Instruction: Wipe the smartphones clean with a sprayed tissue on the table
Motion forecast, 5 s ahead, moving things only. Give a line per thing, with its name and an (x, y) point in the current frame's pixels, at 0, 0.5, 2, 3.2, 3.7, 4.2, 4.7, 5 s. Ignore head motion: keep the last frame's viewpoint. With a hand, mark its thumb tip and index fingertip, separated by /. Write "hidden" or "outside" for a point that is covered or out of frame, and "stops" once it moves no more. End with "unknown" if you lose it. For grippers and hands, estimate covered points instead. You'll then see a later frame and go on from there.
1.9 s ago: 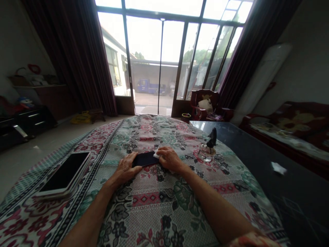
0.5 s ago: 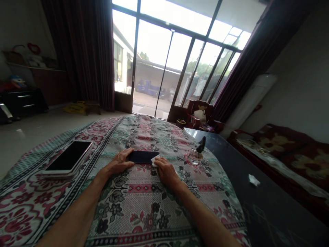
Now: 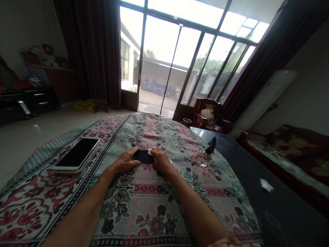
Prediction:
white wiping tissue: (151, 152) (152, 160) (142, 153) (139, 154) (134, 160) (141, 153) (136, 161) (143, 162)
left hand: (139, 162)/(140, 149) (139, 163)/(140, 149) (138, 162)/(142, 149) (134, 164)/(137, 151) (126, 159)/(136, 149) (125, 159)/(135, 149) (127, 158)/(135, 150) (130, 158)/(136, 151)
right hand: (155, 156)/(147, 155) (154, 170)/(147, 162) (144, 155)/(138, 152) (143, 156)/(136, 155) (141, 162)/(133, 165) (143, 157)/(138, 153) (140, 168)/(131, 164) (148, 169)/(140, 165)

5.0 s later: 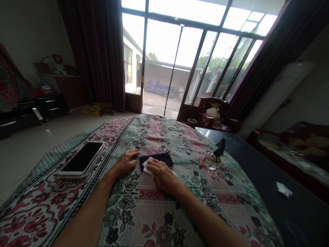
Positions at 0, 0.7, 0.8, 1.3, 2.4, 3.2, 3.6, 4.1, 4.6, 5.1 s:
white wiping tissue: (148, 166) (160, 157) (157, 159) (160, 158) (168, 155) (156, 160) (162, 153) (154, 159) (161, 153) (152, 159)
left hand: (135, 161)/(141, 154) (146, 171)/(146, 156) (146, 171)/(145, 156) (145, 170)/(145, 156) (150, 168)/(144, 157) (148, 168)/(145, 156) (148, 168)/(145, 156) (143, 164)/(145, 156) (143, 163)/(146, 157) (141, 161)/(146, 156)
right hand: (153, 173)/(144, 168) (163, 164)/(158, 158) (159, 166)/(153, 159) (162, 162)/(158, 156) (171, 159)/(167, 156) (156, 169)/(151, 164) (164, 158)/(159, 154) (154, 168)/(150, 161) (163, 159)/(159, 154) (154, 167)/(149, 161)

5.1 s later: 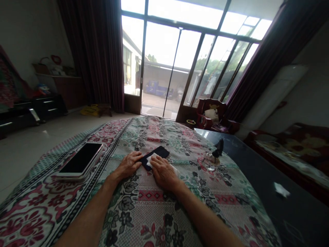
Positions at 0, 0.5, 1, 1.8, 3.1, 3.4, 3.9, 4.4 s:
white wiping tissue: (152, 160) (158, 150) (147, 158) (156, 150) (160, 154) (164, 152) stops
left hand: (140, 163)/(145, 158) (141, 162)/(145, 158) (140, 162)/(142, 160) (141, 161)/(144, 159) (142, 162)/(143, 160) (148, 165)/(147, 161) (154, 170)/(147, 156) (152, 168)/(149, 159)
right hand: (153, 168)/(149, 162) (159, 151)/(155, 150) (148, 164)/(144, 160) (157, 153)/(154, 150) (163, 159)/(158, 155) (167, 157)/(163, 151) stops

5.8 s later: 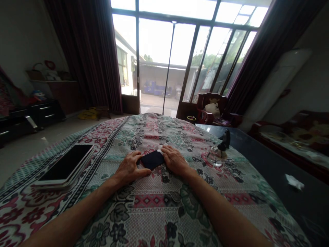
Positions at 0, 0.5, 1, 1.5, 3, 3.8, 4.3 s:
white wiping tissue: (160, 150) (151, 156) (163, 149) (154, 157) (150, 154) (152, 156) (171, 149)
right hand: (164, 154)/(158, 150) (152, 164)/(147, 158) (166, 152)/(160, 150) (155, 166)/(150, 161) (152, 162)/(147, 160) (152, 165)/(146, 165) (169, 153)/(166, 150)

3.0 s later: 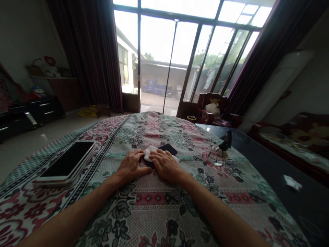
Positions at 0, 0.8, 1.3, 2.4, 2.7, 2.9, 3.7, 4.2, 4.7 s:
white wiping tissue: (152, 152) (154, 154) (172, 148) (165, 147) (170, 146) (163, 148) (172, 146) (165, 150) (167, 154)
right hand: (154, 160)/(148, 158) (154, 163)/(148, 163) (170, 152)/(167, 149) (164, 151)/(159, 149) (168, 150)/(163, 150) (160, 155)/(156, 153) (169, 149)/(165, 150) (157, 158)/(151, 155) (153, 159)/(149, 164)

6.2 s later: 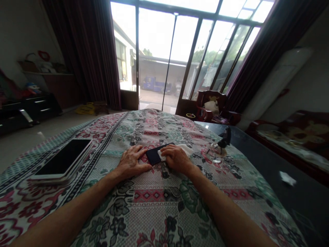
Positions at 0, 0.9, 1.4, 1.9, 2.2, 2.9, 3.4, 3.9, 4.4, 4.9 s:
white wiping tissue: (177, 150) (185, 149) (172, 153) (187, 149) (188, 150) (188, 152) (187, 154) (185, 154) (168, 153) (188, 151)
right hand: (167, 157)/(158, 159) (176, 150)/(169, 147) (156, 161)/(149, 157) (173, 148)/(167, 145) (175, 149)/(169, 145) (176, 152)/(169, 148) (175, 155)/(167, 150) (170, 153)/(165, 153) (153, 160)/(148, 157) (176, 150)/(172, 147)

